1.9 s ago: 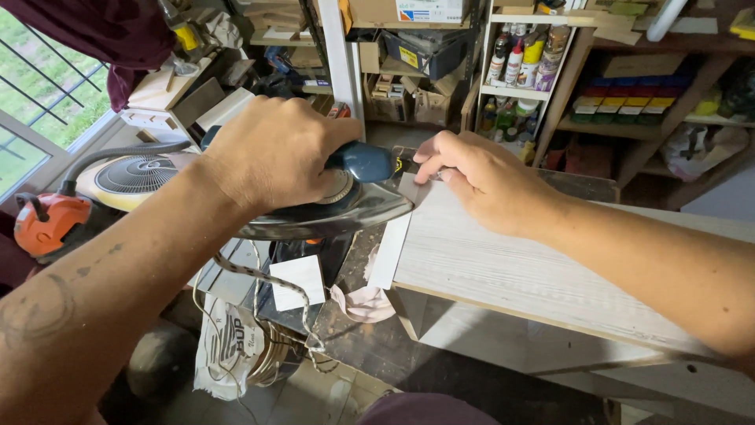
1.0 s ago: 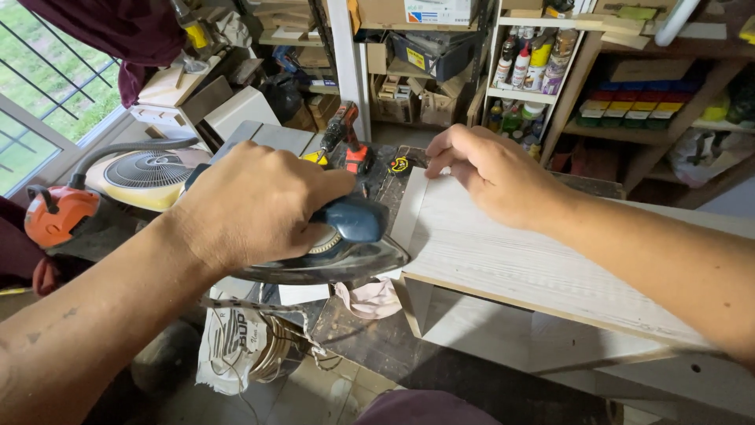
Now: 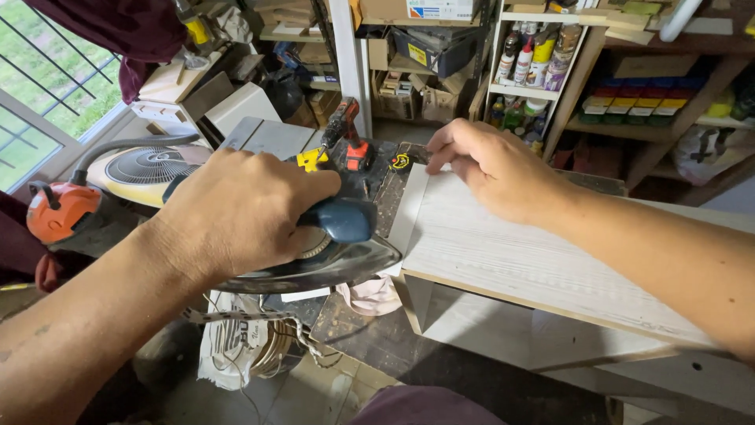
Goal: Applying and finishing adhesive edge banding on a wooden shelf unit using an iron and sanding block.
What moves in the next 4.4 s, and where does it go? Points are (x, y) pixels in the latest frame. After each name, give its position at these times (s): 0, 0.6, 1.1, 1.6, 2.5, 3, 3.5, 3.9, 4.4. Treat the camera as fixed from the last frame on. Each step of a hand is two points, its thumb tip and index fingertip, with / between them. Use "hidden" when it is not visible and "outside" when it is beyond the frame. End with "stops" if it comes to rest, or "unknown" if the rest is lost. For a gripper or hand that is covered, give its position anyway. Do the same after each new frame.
dark blue clothes iron: (304, 255) (313, 248) (332, 202) (351, 175) (347, 174) (329, 196) (343, 180) (345, 163) (328, 203)
left hand: (315, 228)/(301, 202) (327, 209)/(310, 202) (347, 167)/(335, 162) (346, 137)/(365, 127) (349, 132)/(362, 120) (331, 169)/(342, 144) (340, 149)/(360, 135) (345, 124)/(365, 111) (330, 173)/(351, 144)
right hand: (460, 166)/(432, 158) (461, 164)/(435, 155) (465, 158)/(456, 150) (474, 153)/(462, 136) (473, 147)/(467, 129) (476, 143)/(468, 126) stops

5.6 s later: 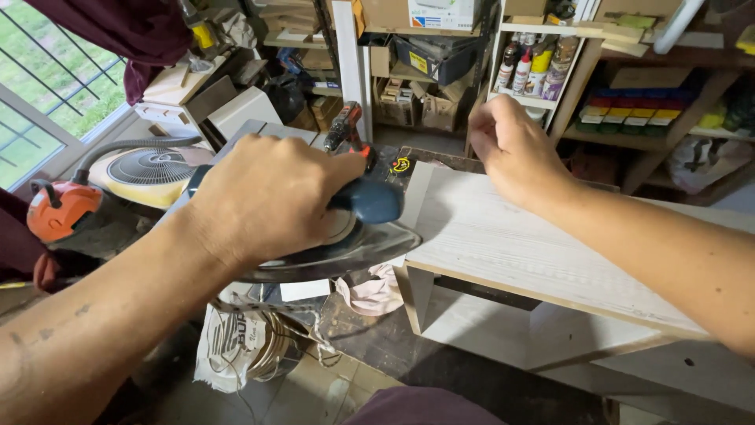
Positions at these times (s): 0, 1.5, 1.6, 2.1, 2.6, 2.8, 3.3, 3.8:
dark blue clothes iron: (324, 240) (351, 173) (351, 171) (323, 262) (310, 307) (309, 313) (294, 309) (292, 307)
pale pink cloth: (373, 294) (373, 294) (373, 294) (373, 294) (373, 294) (373, 294) (376, 278) (315, 332)
left hand: (336, 205)/(330, 184) (345, 133)/(364, 124) (348, 133)/(368, 122) unknown
right hand: (475, 137)/(475, 130) (478, 132)/(475, 122) (475, 132)/(474, 123) (488, 122)/(485, 119) unknown

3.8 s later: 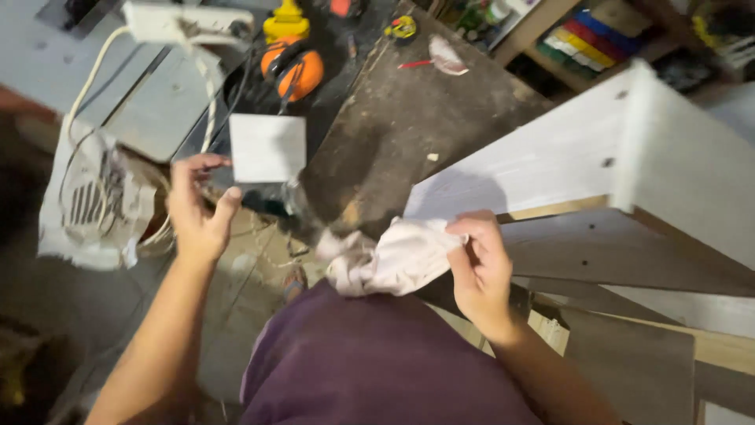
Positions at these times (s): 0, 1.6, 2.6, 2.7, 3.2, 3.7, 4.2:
dark blue clothes iron: (287, 207) (287, 207) (295, 200) (287, 204) (452, 154) (742, 155) (705, 156)
pale pink cloth: (395, 256) outside (652, 162) (631, 158) (697, 222) (690, 236) (705, 225)
left hand: (240, 191)/(222, 165) outside (279, 227)/(270, 197) (287, 222)/(276, 205) (388, 186)/(391, 135) (753, 138)/(740, 105) (710, 120)/(703, 128)
right hand: (446, 238)/(445, 231) outside unknown

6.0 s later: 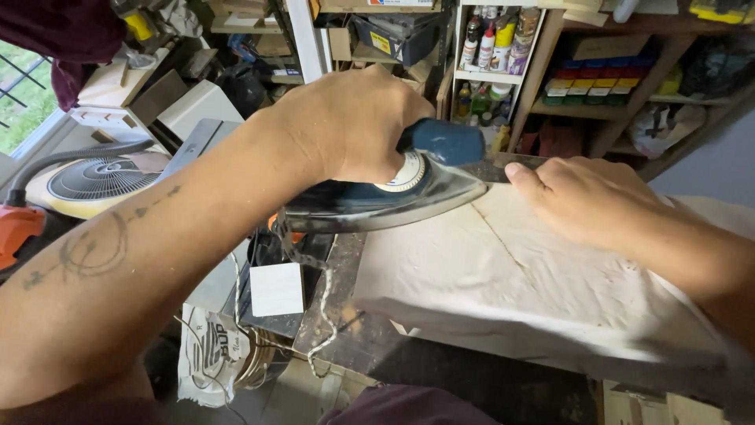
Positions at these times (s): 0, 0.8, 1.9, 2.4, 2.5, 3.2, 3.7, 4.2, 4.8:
dark blue clothes iron: (387, 185) (399, 186) (371, 242) (375, 220) (374, 238) (373, 243) (393, 190) (385, 277) (391, 225)
left hand: (378, 159)/(398, 153) (393, 159)/(414, 147) (361, 215)/(399, 216) (375, 196)/(402, 196) (357, 211)/(390, 216) (359, 223)/(382, 225) (393, 172)/(413, 160) (358, 245)/(383, 253) (386, 201)/(420, 202)
right hand: (509, 165)/(560, 207) (511, 169)/(564, 212) (508, 168)/(566, 214) (508, 168)/(563, 217) (507, 165)/(565, 212) (523, 161)/(580, 202) (529, 164)/(581, 203) (525, 164)/(574, 208) (528, 162)/(580, 209)

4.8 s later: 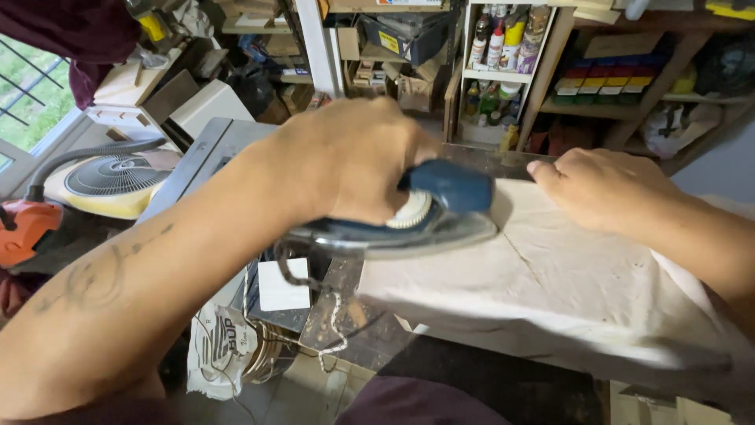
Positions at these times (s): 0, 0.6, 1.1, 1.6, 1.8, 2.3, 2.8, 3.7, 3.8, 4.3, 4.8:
dark blue clothes iron: (393, 216) (246, 253) (320, 292) (344, 288) (332, 298) (318, 312) (307, 313) (275, 314) stops
pale pink cloth: (543, 269) (522, 261) (488, 236) (513, 250) (499, 251) (384, 249) (350, 294) (407, 75) (373, 67) (321, 217) (289, 257)
left hand: (389, 194)/(423, 195) (241, 239)/(238, 239) (312, 297)/(302, 302) (337, 294)/(329, 299) (325, 300)/(318, 304) (302, 339)/(300, 313) (274, 303)/(265, 244) (324, 17)/(328, 20) (324, 21)/(330, 19) (323, 169)/(338, 162) (251, 341)/(255, 324)
right hand: (531, 159)/(583, 206) (532, 159)/(571, 198) (478, 396)/outside (462, 314)/(462, 323) (464, 323)/(471, 344) (383, 244)/(382, 245) (280, 220)/(278, 216) outside outside (345, 270)/(347, 271) (334, 268)/(334, 269)

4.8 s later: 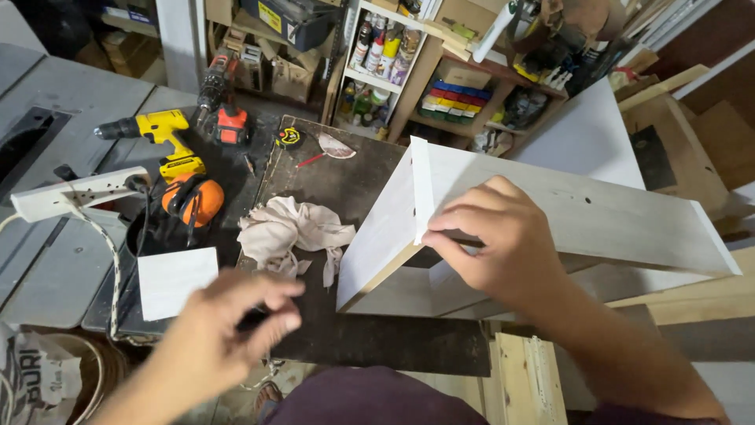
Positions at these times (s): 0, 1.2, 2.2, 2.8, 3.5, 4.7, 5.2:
left hand: (297, 329)/(295, 309) (443, 220)/(440, 219) (434, 249)/(436, 245) (431, 264)/(440, 239) (415, 272)/(414, 276) (368, 204)/(432, 189) (128, 97)/(110, 122)
right hand: (420, 233)/(431, 233) (451, 176)/(442, 179) (420, 138)/(411, 141) (420, 142)/(404, 141) (416, 140)/(410, 136) (423, 143)/(422, 128) (437, 137)/(433, 131)

